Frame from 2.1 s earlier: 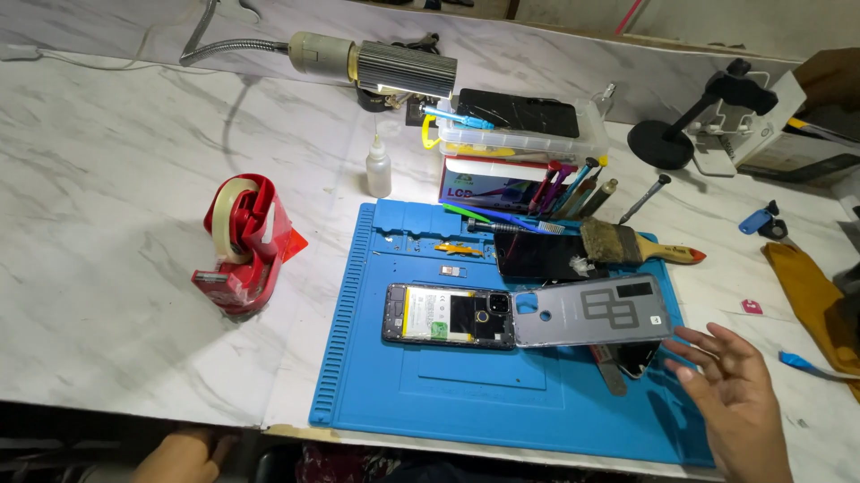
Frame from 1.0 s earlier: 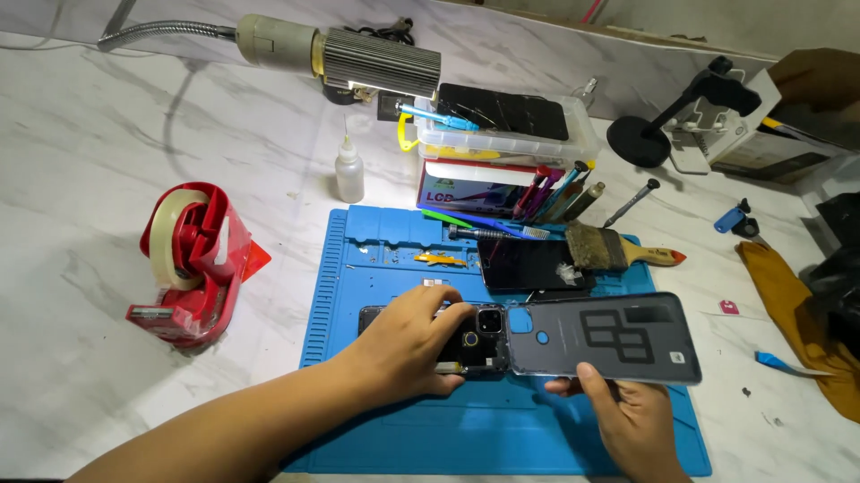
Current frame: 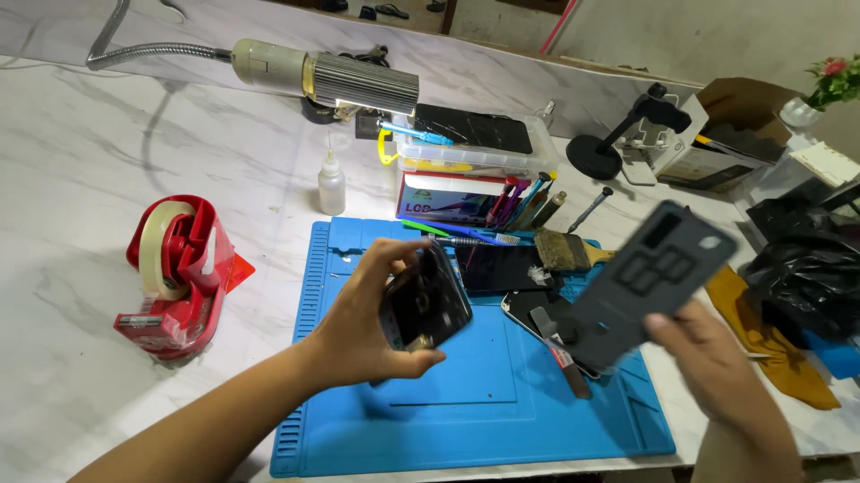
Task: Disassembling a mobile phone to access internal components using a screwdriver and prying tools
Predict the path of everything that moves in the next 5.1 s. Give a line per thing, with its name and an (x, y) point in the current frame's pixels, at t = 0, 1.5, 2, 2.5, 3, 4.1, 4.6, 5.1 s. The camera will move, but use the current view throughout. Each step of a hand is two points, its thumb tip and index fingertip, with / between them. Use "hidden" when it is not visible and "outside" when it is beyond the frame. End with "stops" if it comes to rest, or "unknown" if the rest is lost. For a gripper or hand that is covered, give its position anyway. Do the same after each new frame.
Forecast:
opened phone with exposed battery: (425, 301) (442, 381) (440, 358) (444, 351) (454, 345) (443, 343) (449, 350) (448, 377)
grey phone back cover: (648, 286) (528, 359) stops
cracked black phone screen: (505, 267) (501, 268) (543, 262) (649, 263) (627, 289) (627, 287) (628, 291) (636, 288)
wooden paintbrush with red tip: (580, 252) (580, 252) (580, 252) (580, 252) (580, 252) (701, 209) (650, 210) (650, 210)
left hand: (438, 369)/(442, 267) (429, 338)/(418, 316) (508, 415)/(526, 384) (517, 420)/(528, 418) (530, 417)/(531, 413) (503, 411)/(505, 407) (499, 409)/(517, 401) (496, 392)/(506, 391)
right hand: (685, 311)/(680, 309) (497, 298)/(489, 239) (522, 264)/(541, 226) (631, 226)/(647, 214) (613, 255)/(644, 249) (670, 230)/(665, 214) (610, 263)/(639, 232) (609, 289)/(619, 233)

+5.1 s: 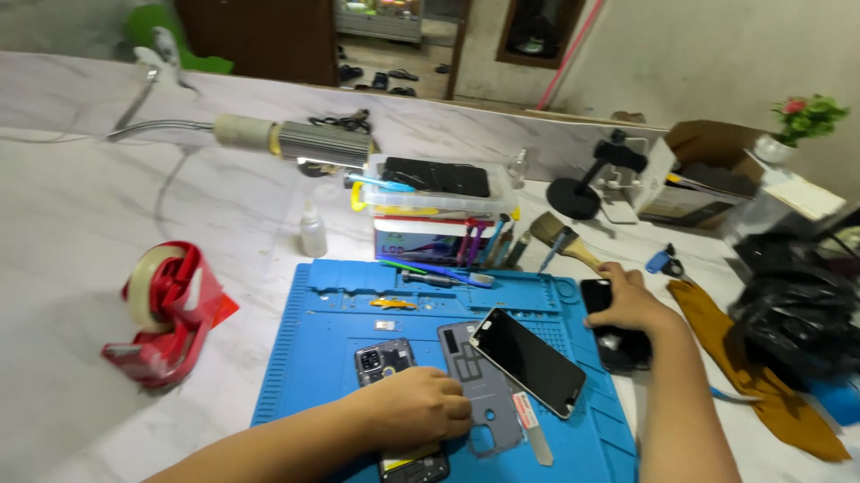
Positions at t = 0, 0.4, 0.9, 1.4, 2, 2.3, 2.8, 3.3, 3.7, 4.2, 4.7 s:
opened phone with exposed battery: (399, 407) (390, 413) (390, 413) (390, 413) (390, 413) (399, 408) (409, 404) (403, 409) (406, 408) (420, 406) (425, 406)
cracked black phone screen: (617, 326) (610, 309) (454, 350) (463, 143) (450, 176) stops
white-edged phone with black screen: (528, 362) (528, 362) (528, 362) (528, 362) (528, 362) (524, 358) (545, 347) (592, 341) stops
left hand: (455, 427)/(466, 425) (459, 407)/(475, 397) (470, 393)/(431, 269) (379, 302)/(376, 251) (382, 310)/(385, 260) (402, 352)/(413, 296) (380, 427)/(423, 321) (361, 411)/(418, 329) (372, 402)/(423, 328) (389, 395)/(428, 315) (386, 336)/(405, 290)
right hand: (586, 326)/(595, 271) (617, 276)/(620, 242) (477, 307)/(499, 288) (506, 140)/(527, 132) (543, 234)/(538, 221) (512, 359)/(503, 310) (523, 360)/(526, 308) (520, 330)/(529, 299) (445, 360)/(444, 322) (460, 372)/(455, 322) (439, 276)/(441, 280)

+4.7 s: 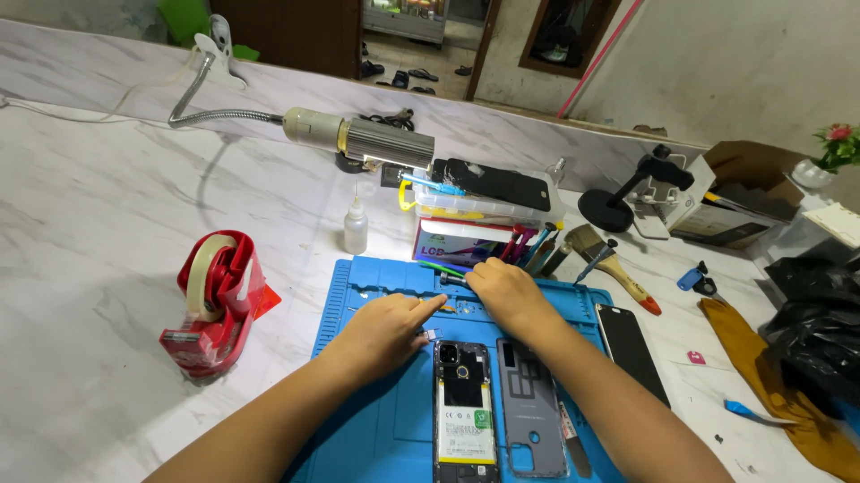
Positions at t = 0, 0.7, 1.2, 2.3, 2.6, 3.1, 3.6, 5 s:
dark metal screwdriver: (464, 282) (523, 327) (526, 350) (482, 396) stops
blue-handled prying blade: (750, 413) (750, 413) (750, 413) (750, 413) (750, 413) (690, 354) (773, 394) hidden
left hand: (425, 342)/(446, 297) (429, 343)/(448, 314) (474, 360)/(495, 341) (457, 441)/(465, 397) (461, 452)/(470, 402) (445, 436)/(453, 390) (441, 437)/(450, 391) (557, 369)/(596, 365)
right hand: (477, 285)/(478, 289) (508, 338)/(524, 323) (513, 366)/(543, 335) (620, 342)/(623, 311) (791, 430)/(750, 395) (686, 367)/(691, 371) (754, 405)/(742, 395) unknown

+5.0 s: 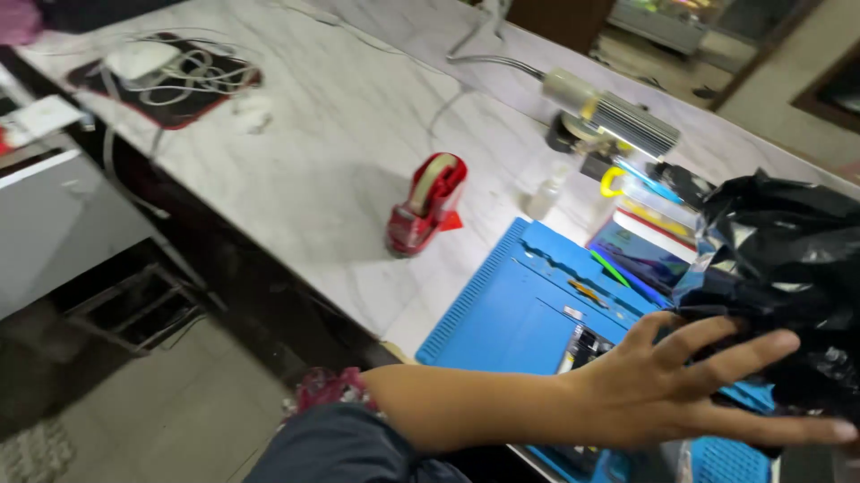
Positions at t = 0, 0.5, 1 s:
black plastic bag: hidden (507, 286) (472, 264)
flat blue packet: hidden (555, 419) (494, 348)
left hand: (734, 410)/(799, 415) (535, 329)/(535, 314) (482, 306)/(478, 287)

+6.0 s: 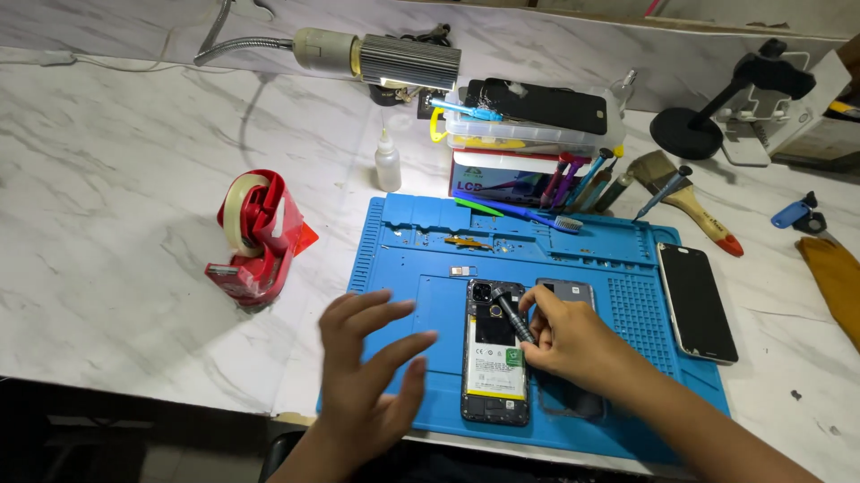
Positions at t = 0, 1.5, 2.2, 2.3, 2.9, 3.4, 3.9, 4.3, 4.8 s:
opened phone with exposed battery: (496, 353) (496, 353) (488, 375) (494, 375) stops
dark metal screwdriver: (515, 319) hidden (510, 302) (517, 303) (518, 301) (511, 301) stops
left hand: (403, 360)/(419, 341) (394, 285)/(402, 264) (477, 302)/(498, 283) (484, 302)/(504, 282) (486, 305)/(509, 287) (487, 304)/(509, 289) (491, 304)/(505, 284) (485, 310)/(501, 291) (487, 319)/(500, 300)
right hand: (522, 352)/(521, 322) (443, 317)/(433, 313) (502, 330)/(536, 292) (507, 331)/(536, 292) (506, 327)/(533, 296) (502, 322)/(521, 296) (513, 322)/(529, 291) (511, 322)/(520, 287) (516, 316)/(529, 279)

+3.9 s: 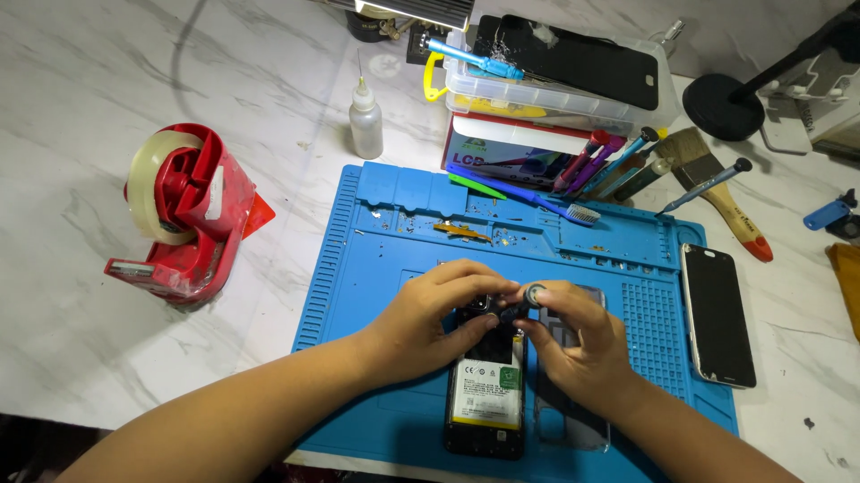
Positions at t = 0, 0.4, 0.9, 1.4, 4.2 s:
opened phone with exposed battery: (486, 377) (486, 378) (487, 377) (486, 377) (486, 342)
dark metal screwdriver: (519, 305) (518, 315) (520, 306) (523, 302) (538, 305)
left hand: (496, 318)/(515, 295) (485, 319)/(507, 299) (484, 324)/(502, 303) (486, 324)/(502, 309) unknown
right hand: (517, 333)/(544, 304) (517, 337)/(536, 303) (522, 328)/(546, 290) (523, 327)/(550, 288) (535, 334)/(563, 288)

